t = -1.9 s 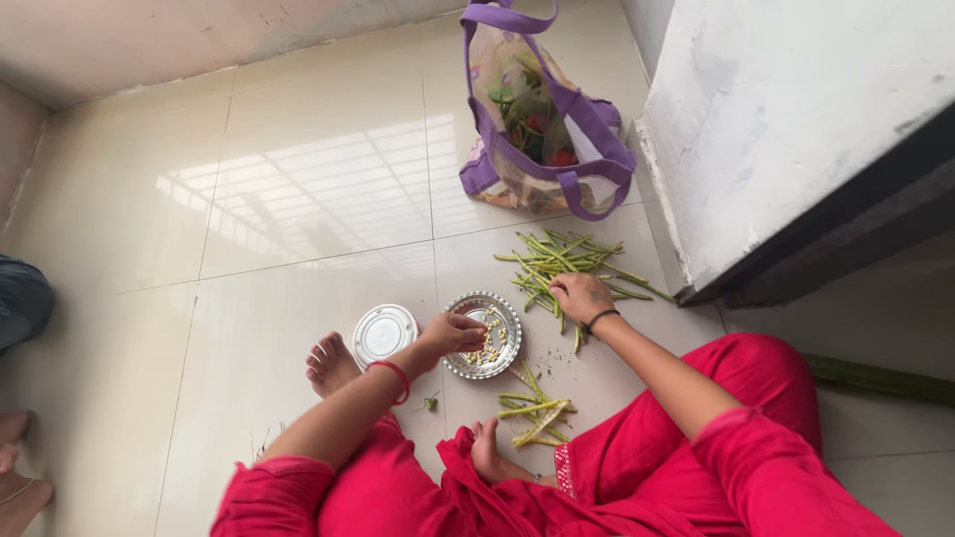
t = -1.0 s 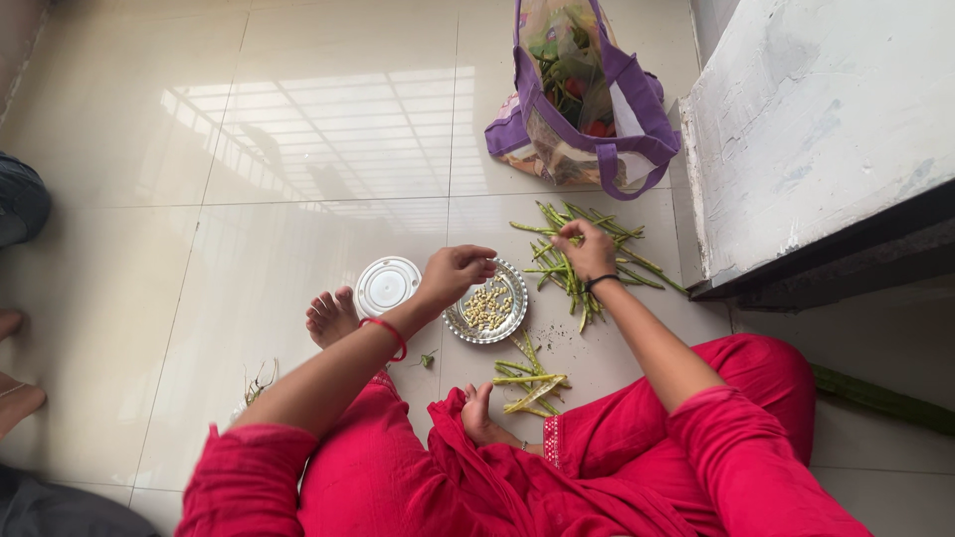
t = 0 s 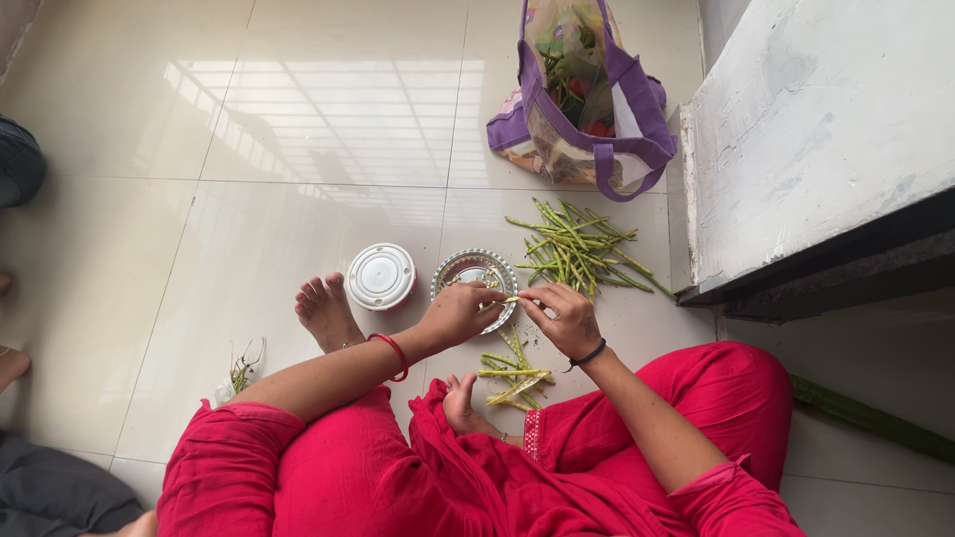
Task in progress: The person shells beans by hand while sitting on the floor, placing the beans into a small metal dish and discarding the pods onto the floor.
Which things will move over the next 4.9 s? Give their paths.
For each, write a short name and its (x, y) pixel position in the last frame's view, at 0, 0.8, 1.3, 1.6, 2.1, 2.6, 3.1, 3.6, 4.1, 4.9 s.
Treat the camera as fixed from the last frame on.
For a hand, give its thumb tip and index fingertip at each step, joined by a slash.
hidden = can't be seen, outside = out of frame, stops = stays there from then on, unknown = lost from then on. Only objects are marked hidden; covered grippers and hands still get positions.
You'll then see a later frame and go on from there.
long green bean pod: (509, 300) (514, 315) (484, 292) (491, 315) (513, 324) (516, 320) stops
left hand: (502, 310)/(505, 299) (507, 320)/(506, 317) (488, 259)/(497, 260) (501, 292)/(511, 292) (512, 302)/(517, 296) (513, 301)/(515, 298) (511, 301)/(516, 299) (503, 297)/(508, 289) (511, 302)/(506, 308) (501, 296)/(504, 297)
right hand: (523, 303)/(523, 292) (521, 314)/(516, 312) (512, 373)/(511, 368) (516, 321)/(511, 315) (525, 306)/(522, 301) (523, 305)/(519, 301) (528, 301)/(518, 303) (518, 303)/(515, 301) stops

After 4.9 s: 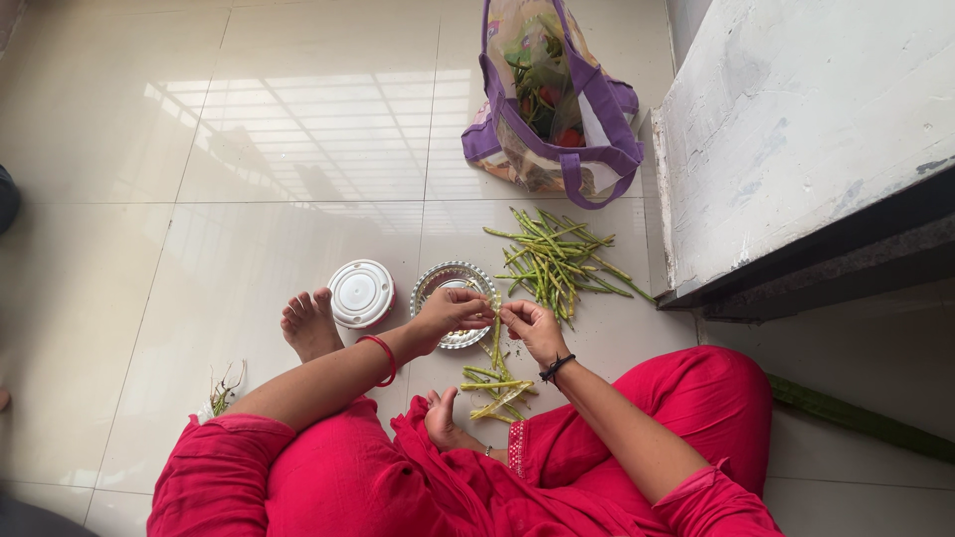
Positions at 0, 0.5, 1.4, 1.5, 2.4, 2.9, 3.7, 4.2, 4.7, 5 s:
left hand: (485, 304)/(488, 305) (498, 321)/(491, 323) (485, 306)/(489, 311) (484, 306)/(488, 311) (481, 297)/(488, 302) (496, 309)/(496, 315) (485, 304)/(488, 308) (494, 310)/(490, 322) (488, 304)/(489, 312) (487, 305)/(487, 313)

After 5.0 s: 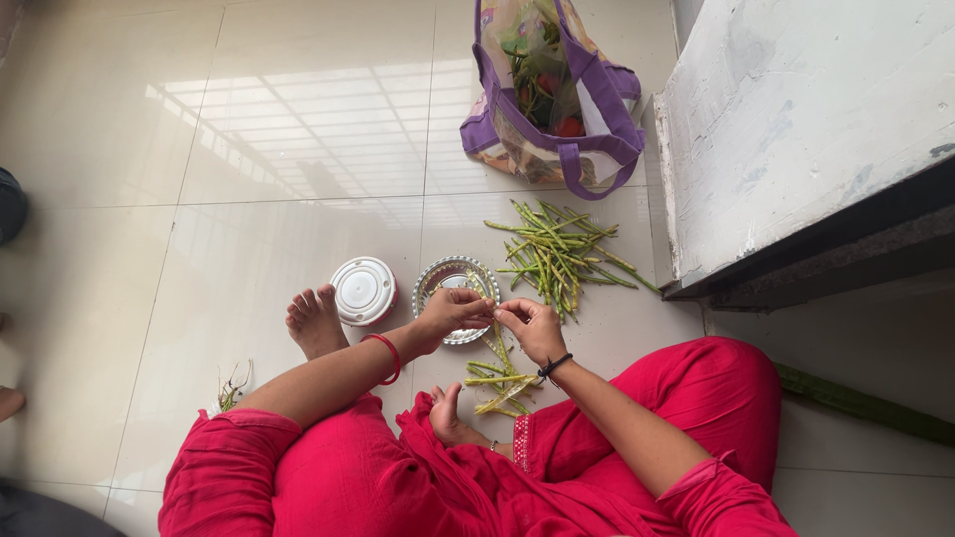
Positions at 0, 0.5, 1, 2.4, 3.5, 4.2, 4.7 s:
long green bean pod: (492, 309) (495, 302) (497, 304) (488, 288) (496, 282) (501, 379) (501, 379)
left hand: (490, 301)/(490, 309) (484, 299)/(491, 297) (496, 319)/(494, 323) (480, 301)/(488, 302) (486, 301)/(488, 301) (432, 282)/(443, 287) (430, 273)/(445, 272)
right hand: (499, 313)/(499, 311) (502, 307)/(500, 307) (503, 307)/(497, 308) (496, 311)/(494, 309) (500, 308)/(500, 308) (526, 318)/(530, 316) (463, 432)/(454, 426)

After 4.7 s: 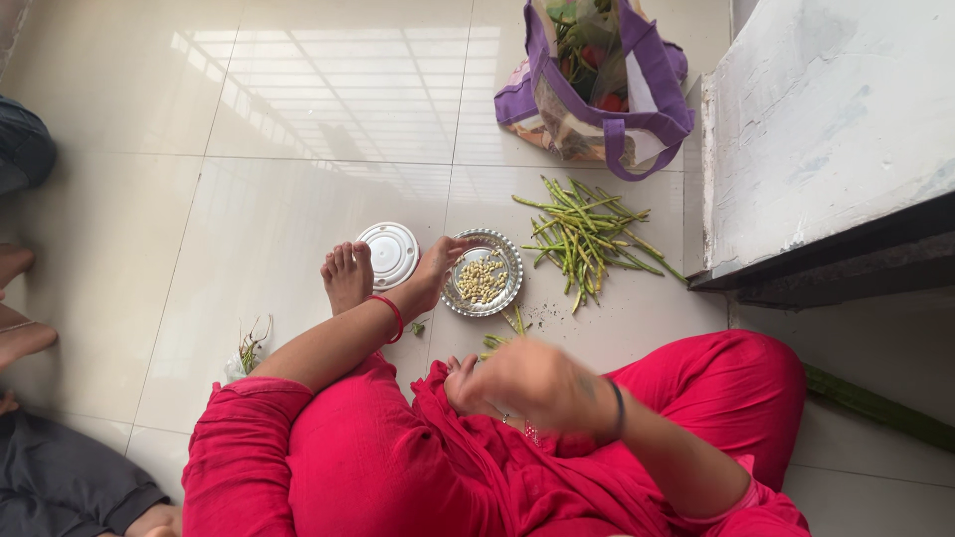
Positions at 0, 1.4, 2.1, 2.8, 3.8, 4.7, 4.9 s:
long green bean pod: hidden hidden hidden (545, 257) (514, 267) (497, 260) (479, 236)
left hand: (452, 243)/(467, 243) (456, 227)/(479, 241) (484, 240)/(497, 251) (488, 260)/(494, 261) (508, 277)/(513, 270) (496, 231)/(502, 229) (478, 227)/(483, 227)
right hand: (487, 403)/(478, 396) (582, 287)/(588, 282) (568, 238)/(572, 240) (554, 258)/(556, 252) (520, 273)/(517, 264) (507, 303)/(505, 303) (521, 365)/(509, 353)

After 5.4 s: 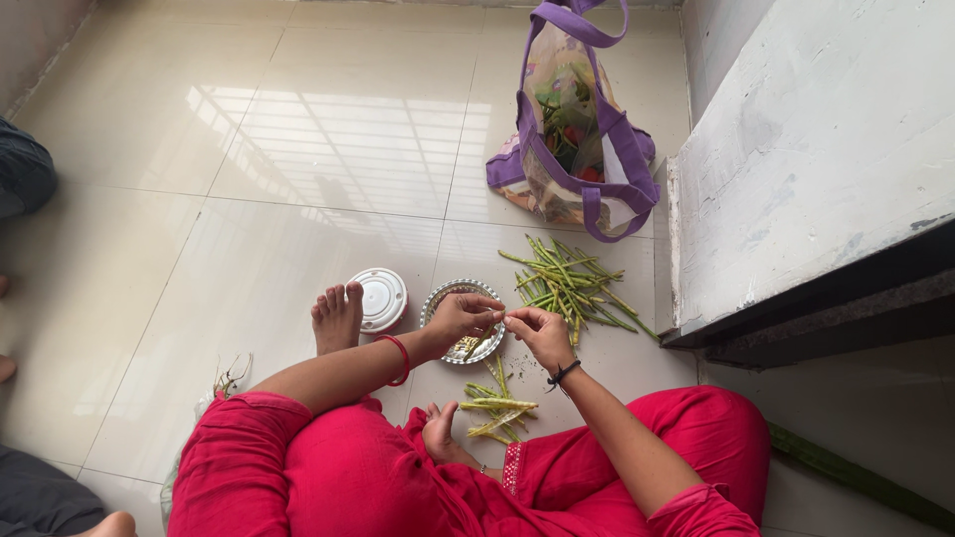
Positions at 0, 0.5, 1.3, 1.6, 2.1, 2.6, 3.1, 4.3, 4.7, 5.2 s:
long green bean pod: (497, 322) (498, 324) (500, 332) (501, 334) (497, 335) (499, 336) (498, 342) (500, 338) (498, 329) (505, 325)
left hand: (498, 315)/(501, 310) (500, 319)/(503, 315) (500, 320)/(500, 321) (502, 319)/(503, 320) (495, 316)/(499, 315) (493, 321)/(498, 318) (495, 323)/(494, 325) (499, 323)/(497, 331) (494, 317)/(497, 321) (499, 317)/(501, 315)

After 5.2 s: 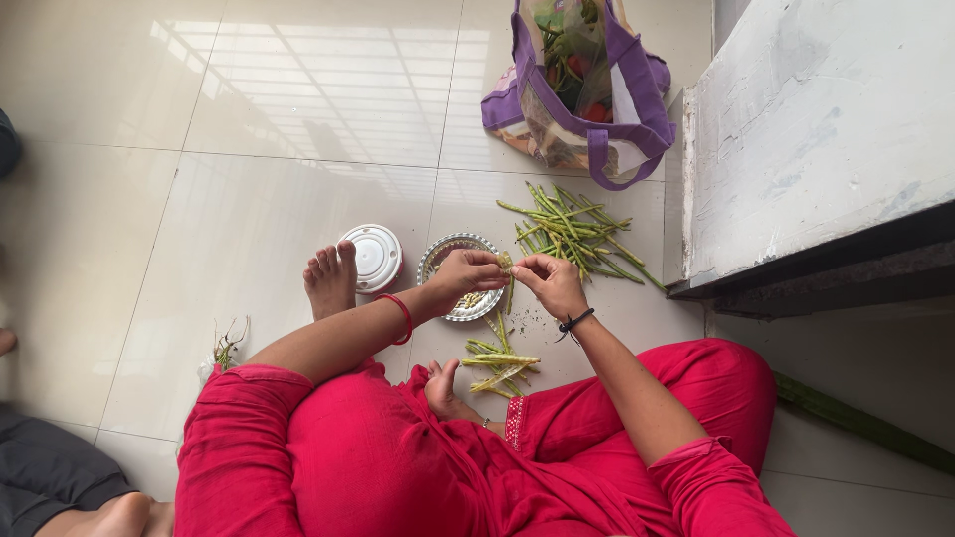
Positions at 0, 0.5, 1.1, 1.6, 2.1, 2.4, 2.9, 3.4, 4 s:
long green bean pod: (507, 279) (503, 280) (491, 269) (483, 264) (480, 265) (486, 266) (491, 262) stops
left hand: (501, 272)/(503, 269) (507, 273)/(502, 282) (489, 265)/(492, 269) (477, 261)/(482, 264) (475, 262)/(480, 264) (486, 271)/(487, 272) (482, 275)/(488, 265) (494, 269)/(492, 272) (493, 269)/(493, 270)
right hand: (515, 271)/(516, 268) (513, 274)/(509, 274) (528, 287)/(534, 286) (536, 292)/(541, 291) (508, 277)/(498, 266) (495, 285)/(495, 269) (505, 275)/(507, 264) stops

